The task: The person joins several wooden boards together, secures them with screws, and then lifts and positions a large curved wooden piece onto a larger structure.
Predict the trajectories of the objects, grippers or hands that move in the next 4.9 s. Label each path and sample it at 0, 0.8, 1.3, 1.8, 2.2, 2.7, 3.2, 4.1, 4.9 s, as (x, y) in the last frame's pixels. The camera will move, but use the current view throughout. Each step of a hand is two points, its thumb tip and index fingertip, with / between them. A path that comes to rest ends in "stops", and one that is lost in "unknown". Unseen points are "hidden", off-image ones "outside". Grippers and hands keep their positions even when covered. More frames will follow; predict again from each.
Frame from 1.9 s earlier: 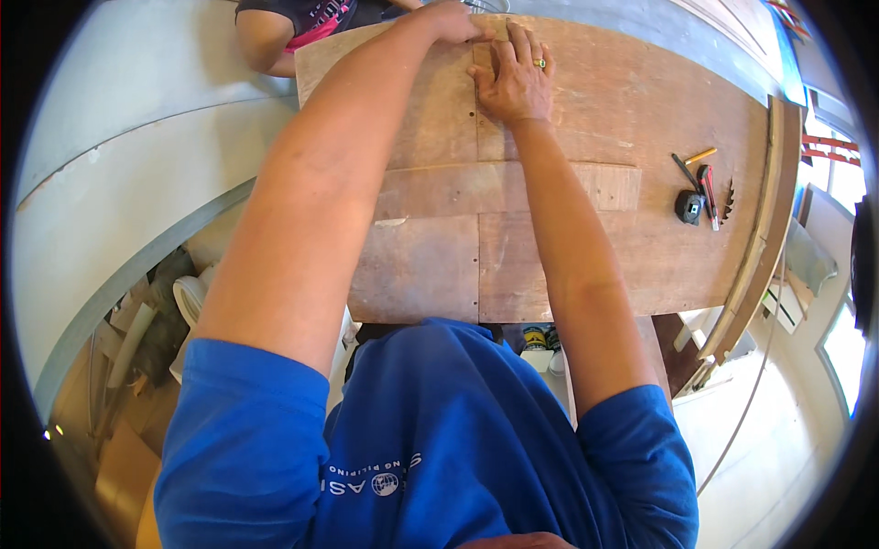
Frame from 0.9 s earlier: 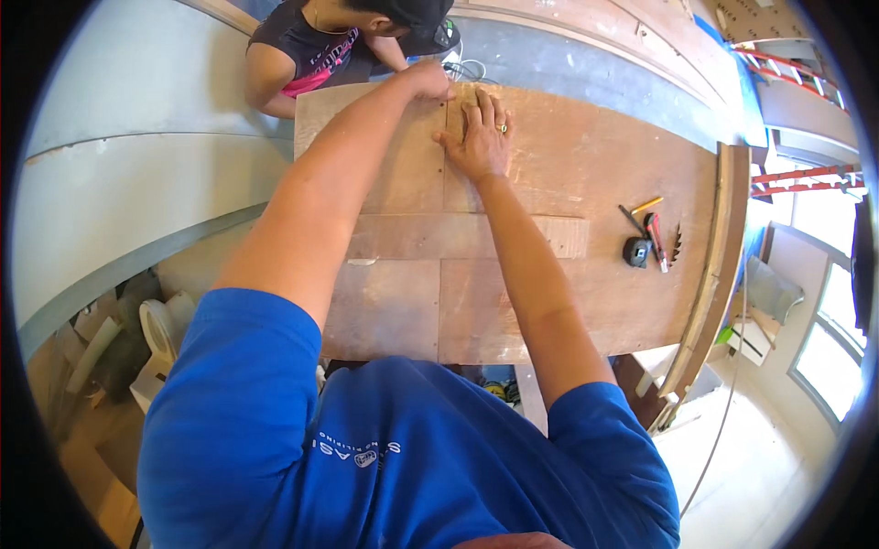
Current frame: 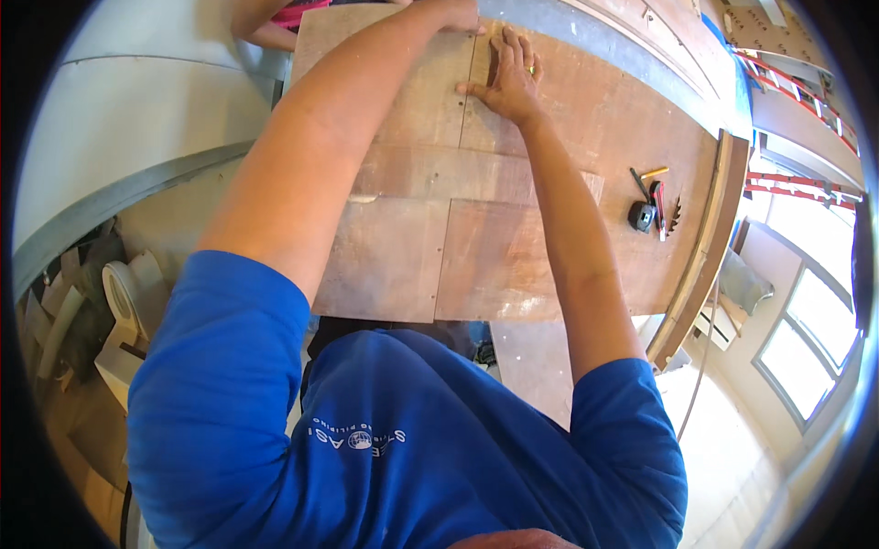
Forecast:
rectangular plywood panel with screws: (387, 141) (371, 188) (373, 162) (372, 157) (371, 157) (371, 144) (366, 140) (376, 142) (374, 140)
left hand: (482, 34)/(465, 21) (302, 200)/(291, 175) (302, 177)/(303, 176) (301, 175)/(285, 176) (321, 189)/(295, 177) (320, 194)/(296, 181) (308, 184)/(282, 182) (307, 191)/(284, 188) (303, 188)/(286, 191)
right hand: (458, 89)/(500, 37) (469, 206)/(485, 154) (453, 209)/(457, 172) (451, 208)/(457, 172) (451, 210)/(457, 174) (455, 102)/(473, 68) (466, 71)/(471, 54) (453, 18)/(467, 18) (469, 4)/(469, 7)

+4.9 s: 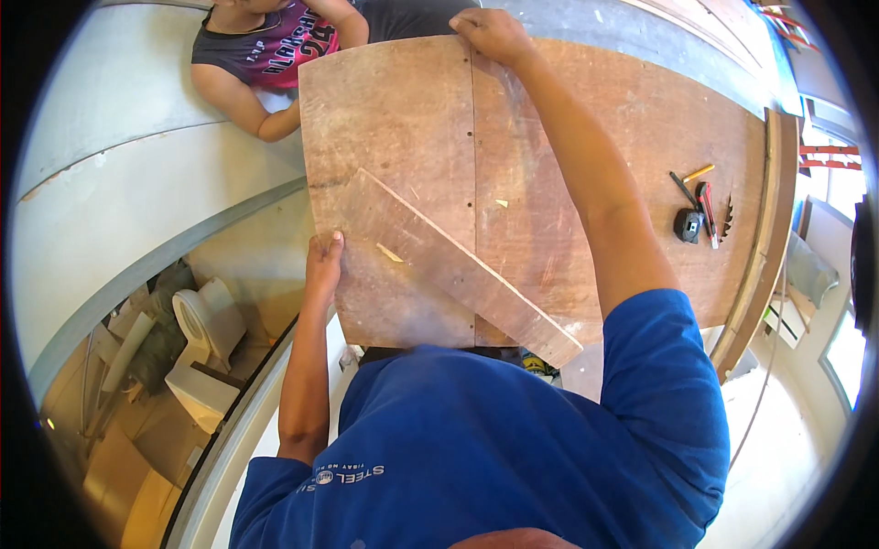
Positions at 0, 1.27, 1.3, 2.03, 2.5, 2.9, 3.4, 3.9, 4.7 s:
right hand: (454, 23)/(459, 24) (465, 19)/(462, 20) (463, 21)/(461, 22) (438, 38)/(456, 40) (462, 11)/(466, 5) (436, 36)/(453, 37) stops

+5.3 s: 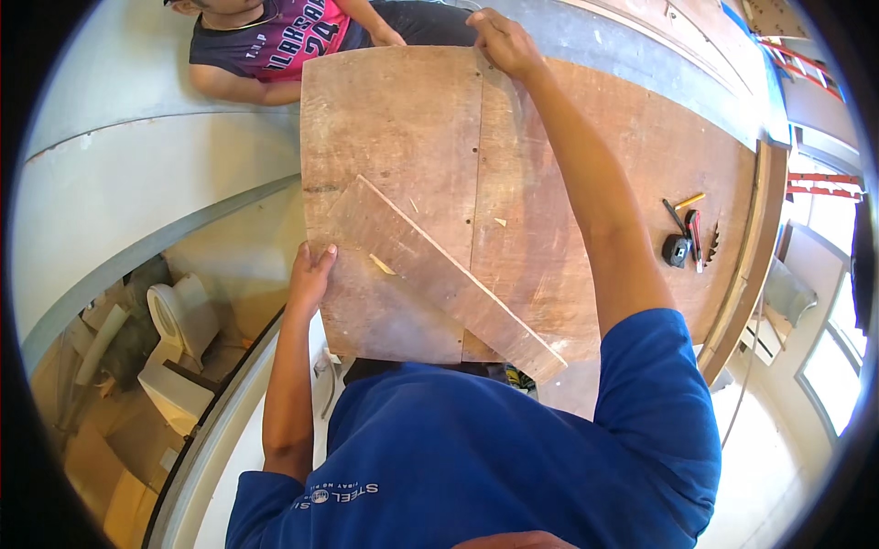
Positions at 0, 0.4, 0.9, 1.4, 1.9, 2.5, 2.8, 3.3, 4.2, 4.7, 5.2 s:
narrow plywood strip: (441, 280) (441, 280) (441, 280) (455, 277) (601, 220) (607, 231) stops
left hand: (334, 247)/(311, 240) (336, 245)/(320, 236) (341, 236)/(323, 226) (337, 224)/(330, 218) (337, 220)/(327, 213) (345, 231)/(330, 221) (323, 215)/(339, 224) (312, 156)/(334, 163) (321, 153)/(329, 167) stops
right hand: (476, 16)/(472, 30) (490, 71)/(498, 48) (467, 150)/(481, 111) (472, 308)/(483, 266) (575, 233)/(609, 207) (444, 158)/(476, 126) (488, 156)/(498, 133) (487, 166)/(491, 136) (476, 166)/(485, 136) (470, 162)/(489, 130) unknown

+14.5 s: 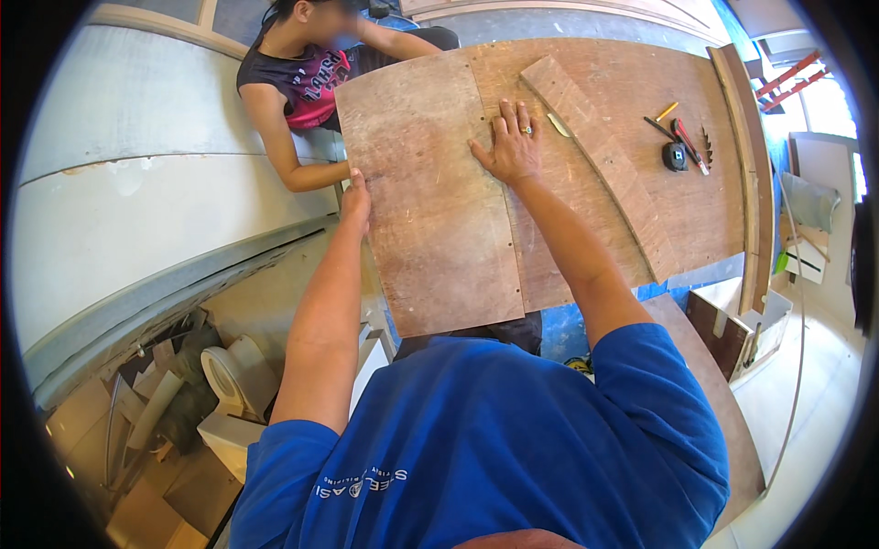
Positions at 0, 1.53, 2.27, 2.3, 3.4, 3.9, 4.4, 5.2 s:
left hand: (354, 168)/(362, 188) (352, 167)/(361, 188) (351, 166)/(360, 181) (351, 166)/(358, 181) (351, 168)/(354, 183) (355, 168)/(362, 187) (362, 213)/(378, 218) (382, 235)/(389, 243)
right hand: (474, 142)/(498, 120) (474, 143)/(495, 121) (471, 141)/(493, 118) (472, 140)/(494, 117) (474, 142)/(496, 120) (474, 141)/(495, 111) (476, 152)/(493, 117) (474, 173)/(495, 139)

